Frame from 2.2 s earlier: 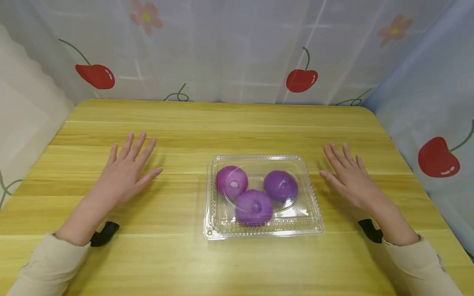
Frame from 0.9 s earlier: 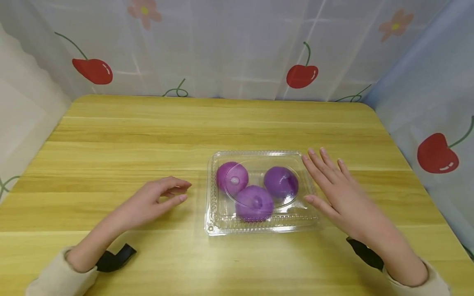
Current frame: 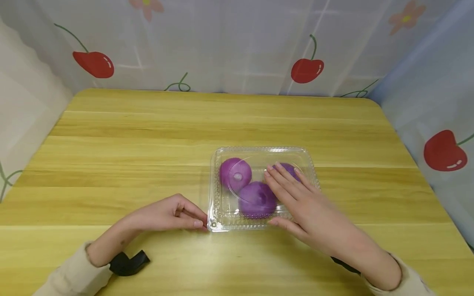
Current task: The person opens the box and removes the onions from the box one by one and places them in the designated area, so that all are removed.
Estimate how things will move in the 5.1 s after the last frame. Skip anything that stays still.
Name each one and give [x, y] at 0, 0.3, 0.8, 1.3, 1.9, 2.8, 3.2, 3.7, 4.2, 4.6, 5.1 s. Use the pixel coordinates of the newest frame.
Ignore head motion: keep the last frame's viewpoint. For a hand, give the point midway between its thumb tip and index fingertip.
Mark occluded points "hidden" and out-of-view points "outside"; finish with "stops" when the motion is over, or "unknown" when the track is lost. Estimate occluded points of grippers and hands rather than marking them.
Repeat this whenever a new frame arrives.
left hand: [207, 226] [210, 230] [212, 232] [214, 230] stops
right hand: [267, 199] [246, 208] [226, 215] [224, 215] [224, 213] [225, 213] [224, 214] [224, 212] [223, 212] [240, 213] [291, 210]

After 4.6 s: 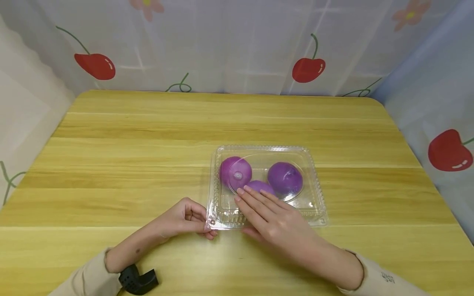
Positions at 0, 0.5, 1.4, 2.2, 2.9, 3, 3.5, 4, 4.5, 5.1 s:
left hand: [215, 228] [215, 229] [203, 227] [304, 201] [304, 210] [305, 211] [306, 211] [304, 210] [301, 204] [303, 202]
right hand: [240, 214] [291, 211] [311, 207] [328, 206] [323, 222] [322, 222] [322, 221] stops

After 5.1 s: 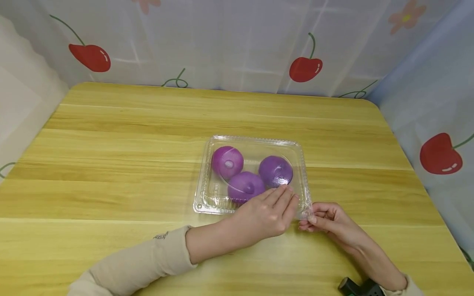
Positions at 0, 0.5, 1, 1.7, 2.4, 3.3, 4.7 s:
clear plastic clamshell box: [254, 176] [254, 176] [255, 176] [249, 176] [247, 178] stops
left hand: [293, 200] [293, 199] [293, 198] [291, 196] [289, 195] [286, 196] [284, 197]
right hand: [308, 218] [308, 218] [308, 217] [304, 213] [302, 213] stops

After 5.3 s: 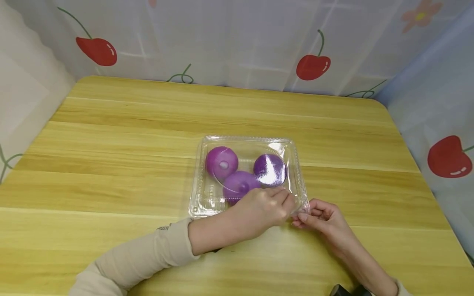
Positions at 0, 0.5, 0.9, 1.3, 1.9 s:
left hand: [289, 200] [292, 206] [290, 197] [295, 191] [301, 185]

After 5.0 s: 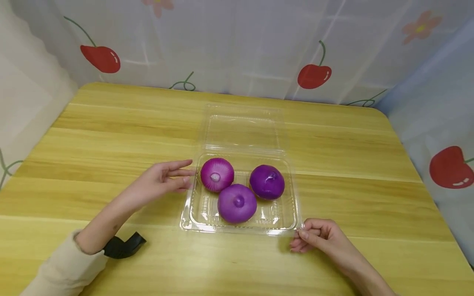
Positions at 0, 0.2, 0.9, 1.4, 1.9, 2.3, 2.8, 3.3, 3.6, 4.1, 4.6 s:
dark purple onion: [267, 182] [267, 182] [267, 182] [267, 182] [265, 183] [263, 184] [264, 183] [272, 178] [274, 174] [290, 161] [308, 154]
right hand: [301, 236] [301, 236] [316, 199] [276, 178] [266, 184] [262, 186] [262, 185] [271, 179] [275, 175] [293, 163] [310, 153]

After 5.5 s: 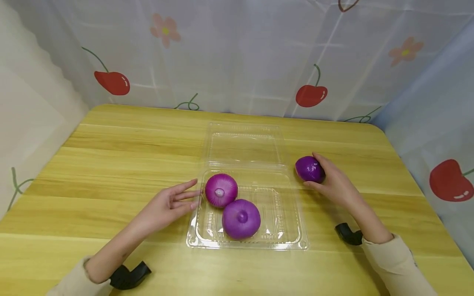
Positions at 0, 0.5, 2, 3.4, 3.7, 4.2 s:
large light purple onion: [241, 219] [241, 219] [241, 219] [244, 215] [253, 211] [267, 204]
right hand: [311, 168] [310, 168] [246, 210] [245, 213] [253, 208] [269, 202]

